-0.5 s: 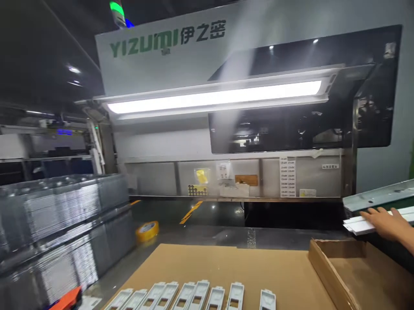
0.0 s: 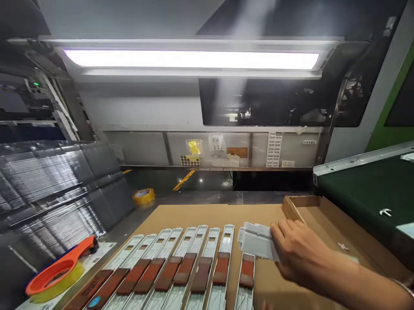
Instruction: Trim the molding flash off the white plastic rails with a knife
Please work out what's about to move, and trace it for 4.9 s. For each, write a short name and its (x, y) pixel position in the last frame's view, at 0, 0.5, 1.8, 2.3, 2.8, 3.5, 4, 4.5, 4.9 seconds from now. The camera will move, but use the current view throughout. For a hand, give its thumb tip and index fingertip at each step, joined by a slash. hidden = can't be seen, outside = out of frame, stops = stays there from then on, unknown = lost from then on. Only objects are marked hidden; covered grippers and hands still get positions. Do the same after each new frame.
white plastic rail: (265, 242) outside outside outside outside outside outside outside outside
right hand: (284, 252)/(277, 241) (287, 292)/(282, 278) outside outside outside outside unknown

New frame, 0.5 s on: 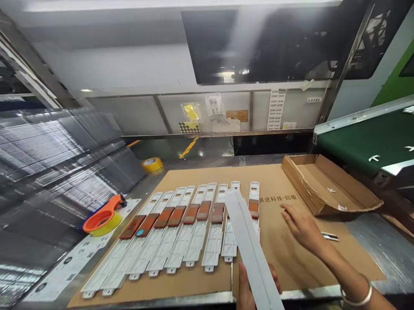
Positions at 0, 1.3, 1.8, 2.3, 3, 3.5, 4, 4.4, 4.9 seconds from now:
white plastic rail: (252, 251) (262, 284) (262, 284) (254, 277) (213, 265) (208, 268) (210, 266) stops
metal utility knife: (327, 236) (277, 265) (277, 263) (281, 256) outside outside stops
left hand: (240, 261)/(269, 274) (246, 294)/(264, 302) (246, 294)/(269, 309) (242, 281)/outside (202, 244)/(212, 235) (195, 248)/(203, 236) (196, 248)/(205, 234) (199, 246)/(205, 230) (200, 246)/(205, 230)
right hand: (284, 215)/(280, 208) (265, 266)/(271, 280) (260, 270)/(273, 278) (279, 263)/(273, 266) outside outside outside outside outside

